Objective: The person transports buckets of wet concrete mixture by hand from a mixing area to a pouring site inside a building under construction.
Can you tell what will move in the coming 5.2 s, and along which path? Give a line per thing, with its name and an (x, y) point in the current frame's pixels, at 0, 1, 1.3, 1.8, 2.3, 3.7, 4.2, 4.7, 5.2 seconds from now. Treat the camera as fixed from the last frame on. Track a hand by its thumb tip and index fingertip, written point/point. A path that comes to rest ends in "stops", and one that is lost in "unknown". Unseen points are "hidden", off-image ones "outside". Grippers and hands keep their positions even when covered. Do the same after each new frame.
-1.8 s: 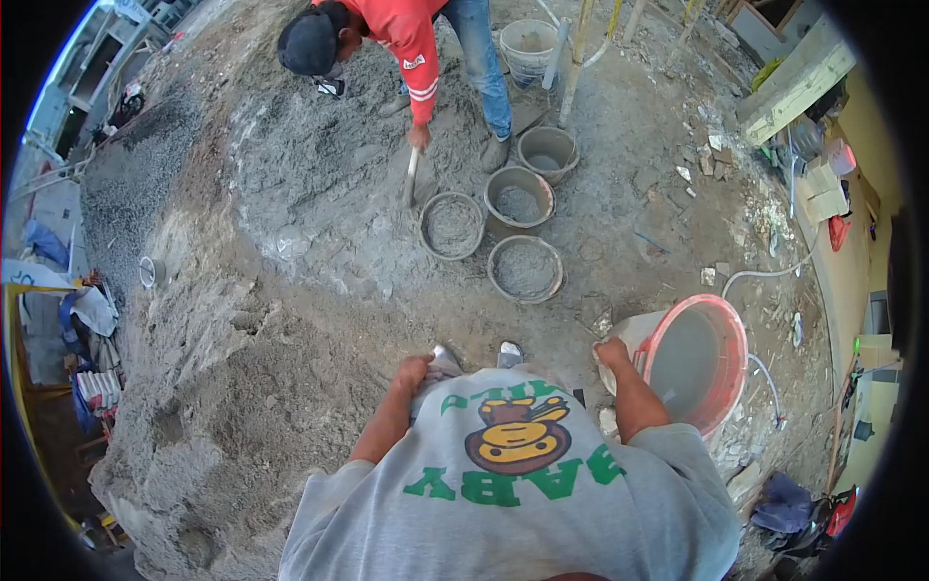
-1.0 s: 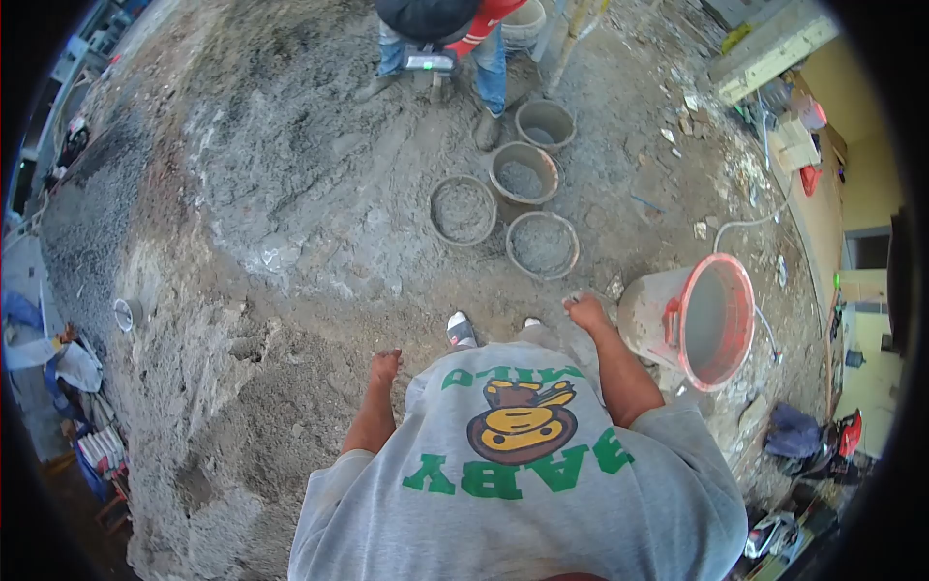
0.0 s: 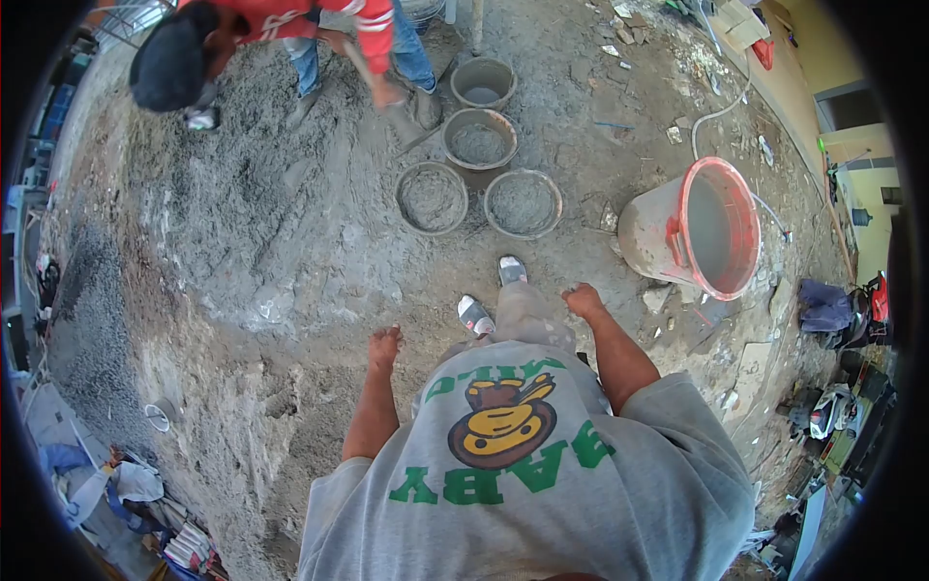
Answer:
grey concrete bucket: (431, 199) (436, 182) (444, 159) (443, 165) (444, 214) (524, 150) (588, 26) outside outside
grey concrete bucket: (523, 205) (519, 192) (519, 167) (522, 170) (566, 204) (684, 91) (717, 78) (718, 60) outside
left hand: (396, 325)/(398, 332) (408, 180)/(393, 184) (424, 187)/(420, 194) (442, 203)/(431, 209) (429, 252)/(425, 247) (471, 185)/(481, 186) (543, 49)/(551, 50) outside outside
right hand: (563, 294)/(575, 291) (559, 192)/(560, 199) (550, 176)/(545, 184) (537, 188)/(536, 200) (582, 223)/(580, 233) (703, 112)/(700, 118) (730, 98)/(729, 101) (739, 82)/(734, 82) (726, 19)/(722, 18)

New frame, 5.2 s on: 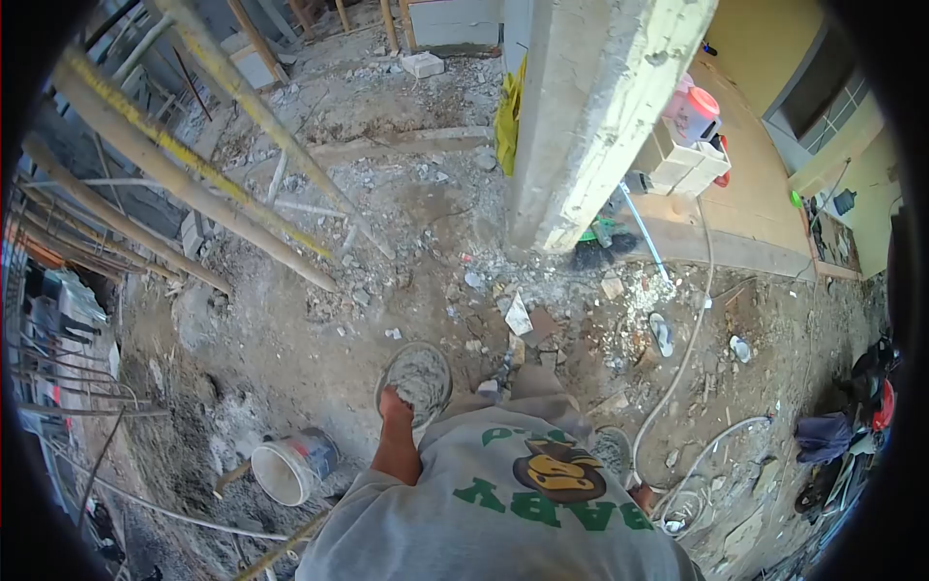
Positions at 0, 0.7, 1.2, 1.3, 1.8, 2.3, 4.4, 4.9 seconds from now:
grey concrete bucket: (417, 382) (421, 155) (405, 101) (398, 92) (346, 62) (296, 76) outside outside
grey concrete bucket: (611, 455) hidden hidden hidden (437, 75) (402, 29) hidden hidden
left hand: (392, 383)/(395, 387) (400, 147)/(405, 150) (390, 96)/(393, 98) (385, 90)/(387, 92) (329, 64)/(328, 63) (281, 80)/(284, 79) outside outside
right hand: (650, 481)/(641, 485) (589, 246)/(582, 251) (510, 131)/(504, 136) (498, 117)/(492, 122) (453, 69)/(449, 75) (419, 18)/(414, 22) outside outside

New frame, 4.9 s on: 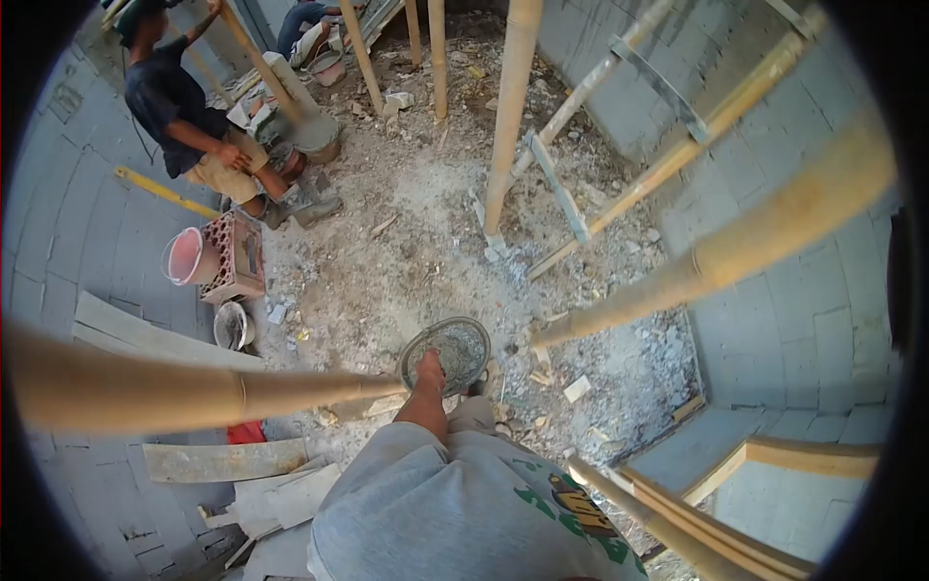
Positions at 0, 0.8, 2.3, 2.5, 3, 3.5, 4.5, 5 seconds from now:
grey concrete bucket: (449, 356) (382, 263) (334, 158) (339, 139) (347, 139) (344, 139) (349, 148) (349, 148)
left hand: (435, 349)/(437, 355) (356, 238)/(355, 240) (313, 137)/(313, 138) (320, 121)/(319, 122) (333, 121)/(332, 122) (334, 117)/(334, 118) (288, 143)/(288, 150) (248, 188)/(249, 190)
right hand: (613, 440)/(606, 451) (570, 331)/(562, 340) (407, 90)/(405, 94) (398, 82)/(396, 85) (389, 97)/(387, 99) (386, 98)/(385, 102) (359, 112)/(365, 117) (354, 192)/(356, 200)

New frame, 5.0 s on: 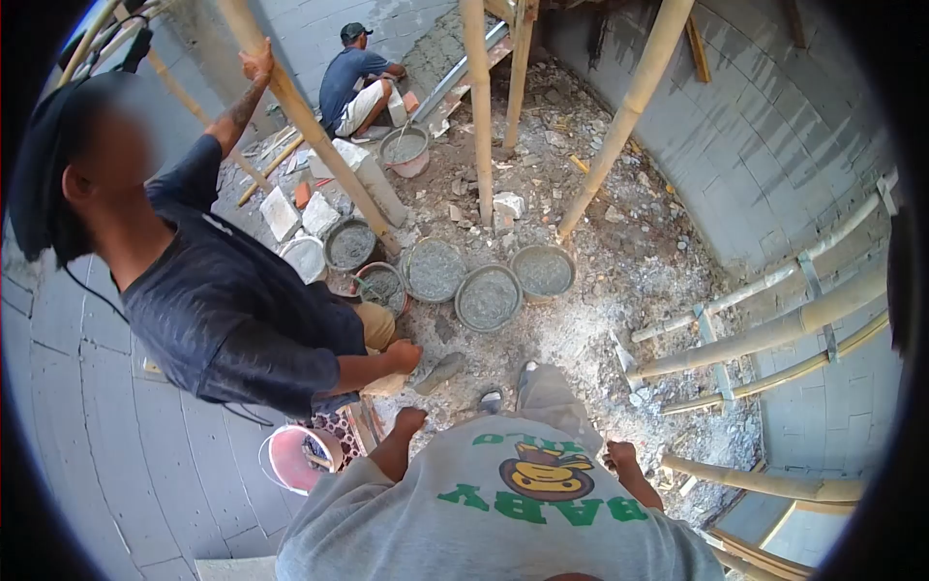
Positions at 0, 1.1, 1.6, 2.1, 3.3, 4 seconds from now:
left hand: (422, 422)/(422, 420) (481, 400)/(479, 392) (537, 389)/(530, 381) (511, 340)/(507, 338) (666, 415)/(662, 412) (744, 480)/(740, 476)
right hand: (606, 444)/(606, 450) (585, 499)/(581, 504) (582, 523)/(580, 528) (590, 507)/(582, 510) (581, 562)/(571, 561) (693, 559)/(687, 559)

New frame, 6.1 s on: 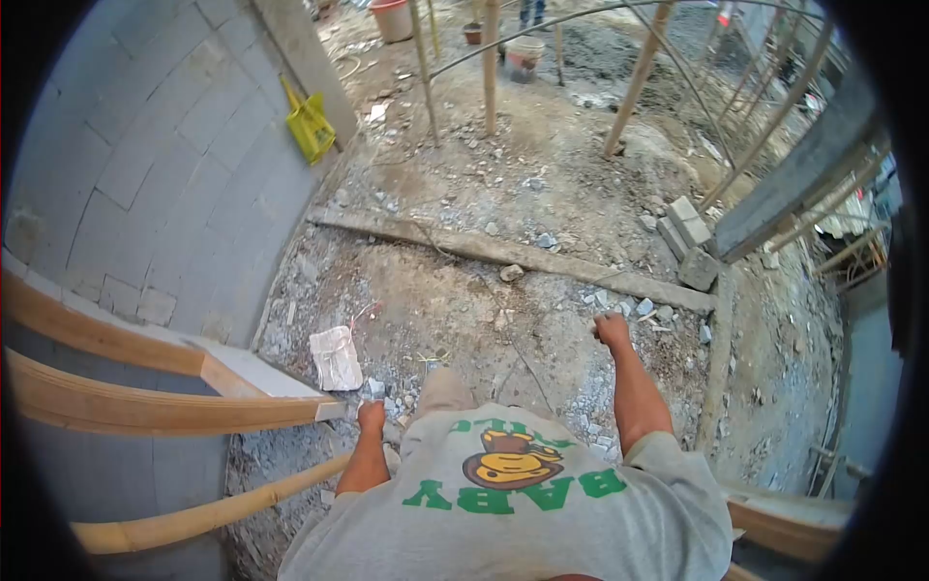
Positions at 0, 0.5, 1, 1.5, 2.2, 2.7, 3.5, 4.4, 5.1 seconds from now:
left hand: (381, 404)/(382, 409) (352, 322)/(353, 329) (349, 293)/(347, 302) (329, 137)/(331, 142) (355, 51)/(356, 54) (371, 45)/(371, 49) (399, 6)/(399, 9) outside outside
right hand: (596, 318)/(598, 327) (539, 278)/(545, 287) (476, 202)/(480, 207) (458, 98)/(461, 102) (424, 104)/(429, 107) (416, 85)/(418, 88) (438, 17)/(437, 19) outside/(464, 1) (445, 1)/(443, 4)

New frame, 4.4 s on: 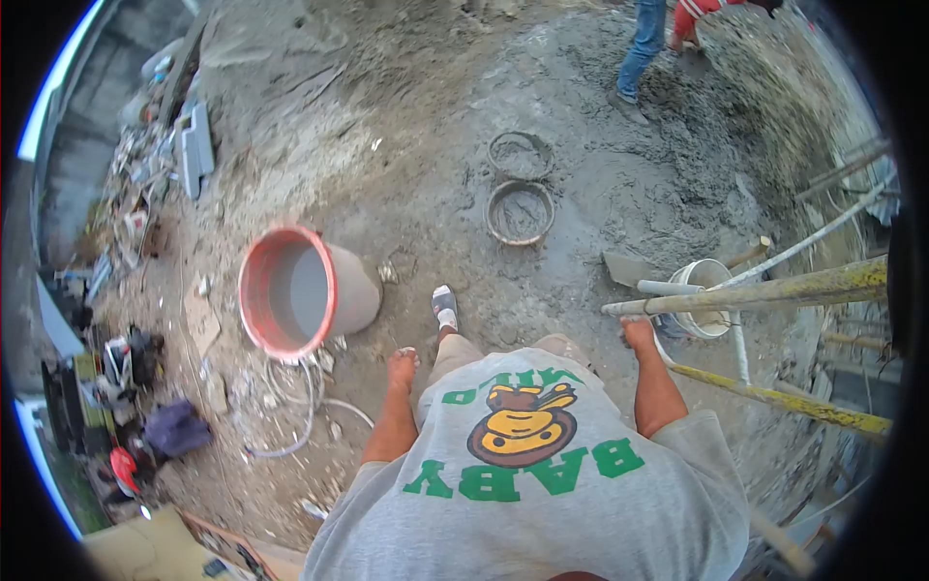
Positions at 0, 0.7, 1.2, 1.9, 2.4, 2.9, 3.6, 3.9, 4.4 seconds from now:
cement-coated bucket with orange rim: (520, 214) (520, 214) (520, 214) (520, 214) (520, 214) (533, 203) (527, 205) (514, 219) (470, 308)
grey concrete bucket: (521, 157) (521, 157) (521, 157) (521, 157) (521, 157) (527, 156) (521, 155) (510, 162) (511, 173)
left hand: (410, 349)/(411, 350) (379, 170)/(380, 174) (424, 92)/(423, 96) (547, 112)/(545, 118) (558, 174)/(554, 174) (547, 134)/(543, 142) (521, 131)/(514, 131) (513, 136)/(508, 133) (526, 143)/(521, 138)
right hand: (622, 320)/(623, 325) (517, 303)/(522, 317) (524, 223)/(527, 238) (455, 212)/(452, 218) (495, 231)/(490, 234) (525, 207)/(520, 201) (528, 214)/(520, 210) (519, 236)/(512, 233) (466, 317)/(458, 309)

